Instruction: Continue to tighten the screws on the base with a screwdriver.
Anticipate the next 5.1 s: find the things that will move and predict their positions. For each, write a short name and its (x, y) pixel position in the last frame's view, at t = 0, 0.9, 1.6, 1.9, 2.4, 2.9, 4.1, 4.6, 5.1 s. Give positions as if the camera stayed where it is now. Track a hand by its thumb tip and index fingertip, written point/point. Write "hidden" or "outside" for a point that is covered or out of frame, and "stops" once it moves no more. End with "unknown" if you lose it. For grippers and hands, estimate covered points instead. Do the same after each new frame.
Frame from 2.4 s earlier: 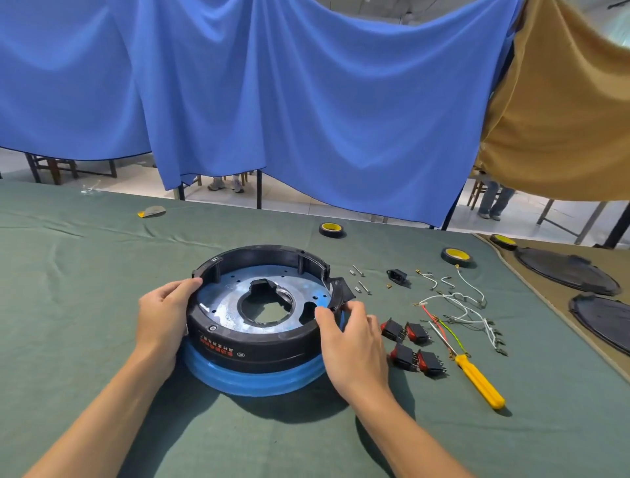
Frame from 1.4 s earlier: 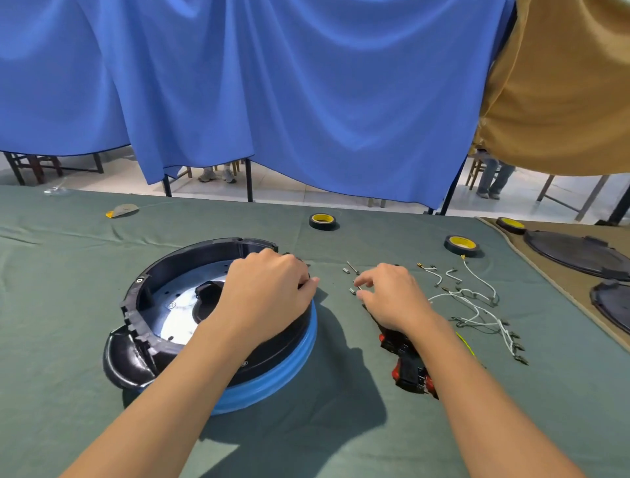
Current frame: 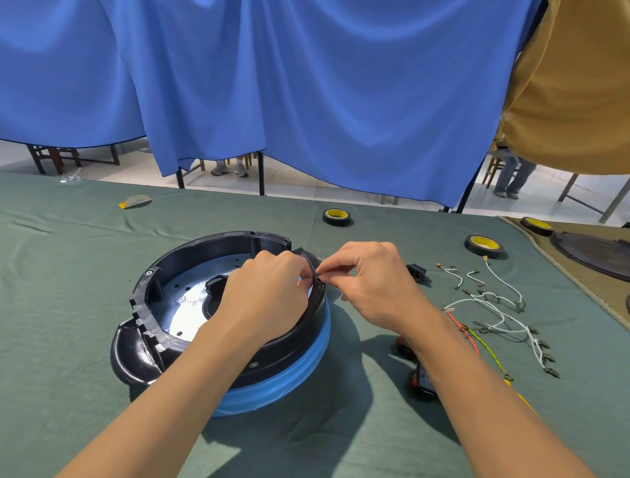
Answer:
round blue and black appliance base: (224, 320) (225, 321) (230, 316) (227, 316) (225, 318) (224, 311) (288, 351) (307, 363) (321, 371)
long silver screw: (376, 291) (376, 291) (354, 284) (345, 281) (357, 280) (373, 293) (309, 233) (272, 241) (263, 267)
left hand: (308, 269)/(312, 267) (314, 255)/(303, 259) (294, 328)/(301, 307) (320, 328)/(318, 270) (326, 355)/(319, 272) (322, 346)/(315, 275) (170, 234)/(245, 247) unknown
right hand: (325, 271)/(315, 269) (371, 253)/(353, 249) (379, 291)/(368, 283) (357, 280)/(344, 271) (363, 286)/(356, 274) (376, 303)/(371, 288) (327, 225)/(329, 205) (297, 224)/(271, 213) (284, 250)/(256, 239)

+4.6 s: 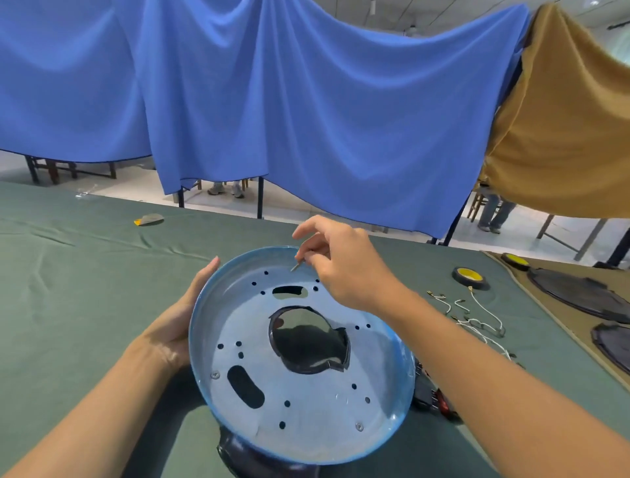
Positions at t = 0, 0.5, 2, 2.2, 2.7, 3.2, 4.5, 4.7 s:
round blue and black appliance base: (323, 370) (330, 381) stops
long silver screw: (297, 265) (283, 286) (281, 300) (282, 300) (283, 301) hidden (283, 299) (283, 300)
right hand: (315, 251)/(294, 240) (299, 272)/(274, 261) (284, 290)/(273, 277) (276, 294)/(272, 276) (284, 292)/(274, 272) (287, 289)/(267, 279) (278, 287)/(273, 273) (277, 288)/(270, 275)

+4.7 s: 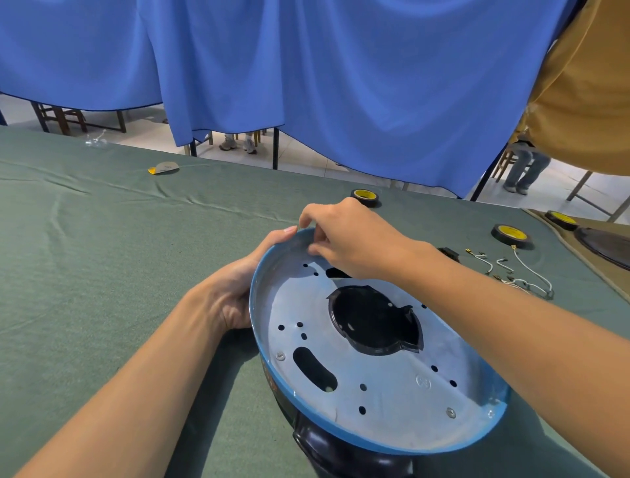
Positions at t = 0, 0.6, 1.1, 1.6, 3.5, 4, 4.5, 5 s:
yellow-handled screwdriver: hidden hidden hidden hidden (563, 393) (524, 273) (397, 196) (363, 191)
right hand: (310, 240)/(302, 226) (320, 245)/(303, 224) (321, 244)/(301, 228) (312, 239)/(312, 227) (523, 368)/(539, 364) (494, 231)/(485, 228) (371, 209)/(384, 203) (345, 208)/(335, 187)

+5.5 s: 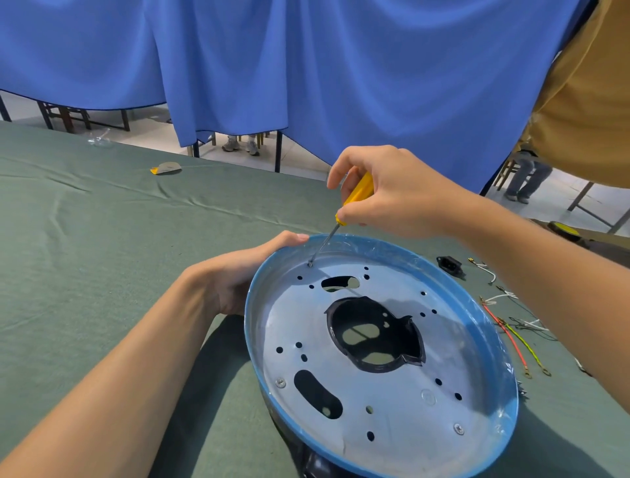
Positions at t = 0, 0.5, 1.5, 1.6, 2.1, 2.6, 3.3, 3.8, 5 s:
round blue and black appliance base: (378, 355) (379, 357) (380, 368) stops
yellow-handled screwdriver: (356, 197) (342, 189) (327, 203) (327, 203) (326, 208) (324, 227) (312, 222) (309, 219) (314, 218)
long silver screw: (310, 264) (310, 264) (310, 264) (310, 264) (304, 283) stops
left hand: (310, 241)/(321, 282) (313, 233)/(323, 272) (305, 262)/(314, 261) (302, 269)/(315, 269) (301, 279)/(306, 280) (318, 282)/(305, 281) (318, 254)/(322, 244) (312, 262)/(315, 260) (317, 261)/(321, 255)
right hand: (340, 211)/(327, 192) (325, 206)/(310, 183) (312, 223)/(291, 198) (313, 223)/(292, 197) (311, 226)/(296, 203) (314, 207)/(330, 216) (289, 205)/(318, 210) (273, 197)/(313, 194) (289, 191)/(320, 189)

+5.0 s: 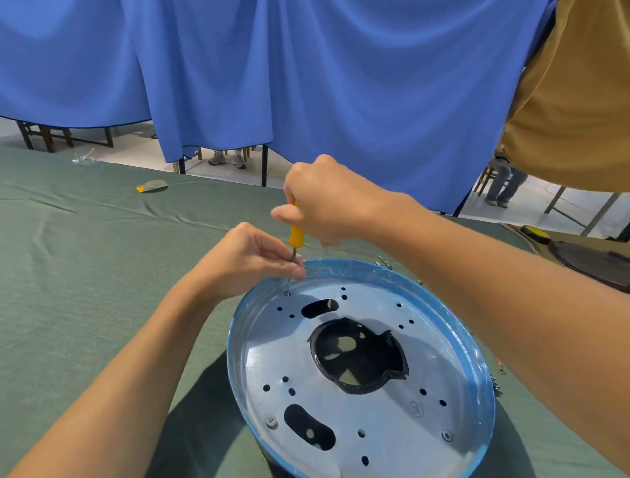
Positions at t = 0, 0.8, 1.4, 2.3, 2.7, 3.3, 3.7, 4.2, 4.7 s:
right hand: (273, 208)/(302, 205) (262, 212)/(282, 204) (266, 210)/(294, 203) (278, 215)/(297, 211) (271, 223)/(292, 219) (279, 206)/(308, 206) (261, 219)/(292, 210) (272, 227)/(284, 216) (272, 217)/(296, 207)

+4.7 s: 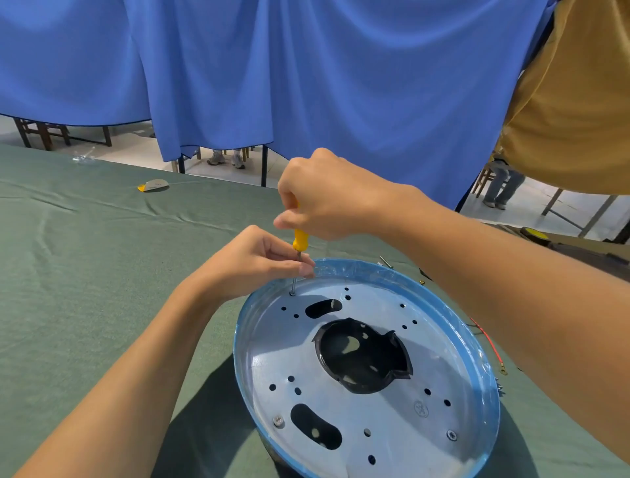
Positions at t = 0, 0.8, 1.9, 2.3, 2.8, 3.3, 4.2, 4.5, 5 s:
yellow-handled screwdriver: (300, 236) (304, 239) (297, 230) (301, 236) (301, 239) (305, 238) (301, 239) (306, 241) (306, 247)
right hand: (277, 218)/(302, 208) (272, 222)/(307, 218) (274, 229)/(298, 221) (275, 229)/(299, 219) (272, 233)/(301, 228) (281, 223)/(304, 219) (273, 228)/(303, 221) (276, 213)/(312, 221) (295, 233)/(313, 241)

